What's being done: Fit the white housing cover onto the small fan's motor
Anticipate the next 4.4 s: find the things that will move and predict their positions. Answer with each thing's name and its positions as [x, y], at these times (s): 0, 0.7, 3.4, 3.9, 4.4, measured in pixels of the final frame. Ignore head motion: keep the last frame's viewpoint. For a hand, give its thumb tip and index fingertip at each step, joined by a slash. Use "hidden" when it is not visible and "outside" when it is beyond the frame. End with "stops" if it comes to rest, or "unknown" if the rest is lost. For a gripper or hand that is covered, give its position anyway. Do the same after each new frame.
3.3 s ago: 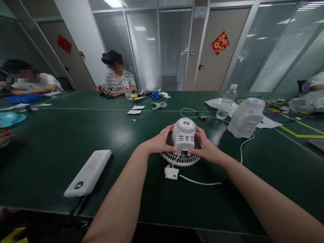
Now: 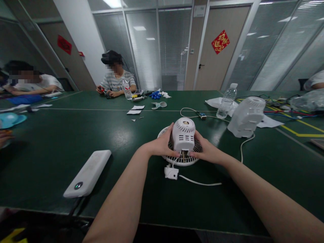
white vented housing cover: [184, 134] [184, 134] hidden [268, 91] hidden
left hand: [178, 156]/[174, 122] [178, 153]/[176, 124] [159, 134]/[158, 129] stops

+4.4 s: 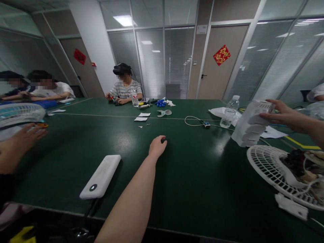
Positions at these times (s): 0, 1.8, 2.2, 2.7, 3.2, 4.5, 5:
white vented housing cover: hidden [250, 113] [249, 113] [240, 112] [196, 111] [183, 109] [183, 109]
fan motor with white grille: [292, 173] [292, 173] [292, 173] [292, 173] [292, 173] [292, 173] [243, 167]
stack of white housing covers: [249, 129] [249, 129] [245, 129] [236, 127] [195, 126] [184, 124] [184, 124]
left hand: [166, 142]/[166, 136] [166, 142]/[165, 137] [166, 141]/[165, 137] [167, 142]/[166, 137] [167, 141]/[166, 137] [183, 151]/[183, 143] [181, 150]/[182, 142]

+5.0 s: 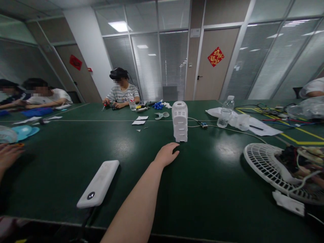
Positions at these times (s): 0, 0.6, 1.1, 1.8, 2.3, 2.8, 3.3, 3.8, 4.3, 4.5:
white vented housing cover: [180, 112] [180, 112] [180, 112] [180, 112] [179, 112] [181, 111] [204, 122] [192, 146] stops
fan motor with white grille: [243, 167] [214, 164] [185, 160] [187, 163] stops
left hand: [179, 152]/[180, 144] [184, 148]/[186, 143] [171, 141]/[172, 141] [174, 143]/[174, 140] [174, 142]/[174, 142] [174, 142]/[174, 140] [175, 141]/[174, 140] [173, 140]/[173, 137] [189, 156]/[188, 134] [187, 170]/[185, 133]

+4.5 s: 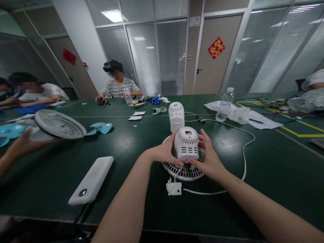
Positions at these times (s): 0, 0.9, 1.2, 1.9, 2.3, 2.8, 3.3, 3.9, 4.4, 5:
right hand: [188, 159]/[202, 130] [194, 160]/[198, 129] [195, 160]/[199, 130] [194, 159]/[196, 131] [194, 159]/[196, 131] [197, 160]/[196, 133] [195, 161]/[196, 132] [197, 158]/[197, 132] [195, 158]/[195, 139] [195, 159]/[194, 139]

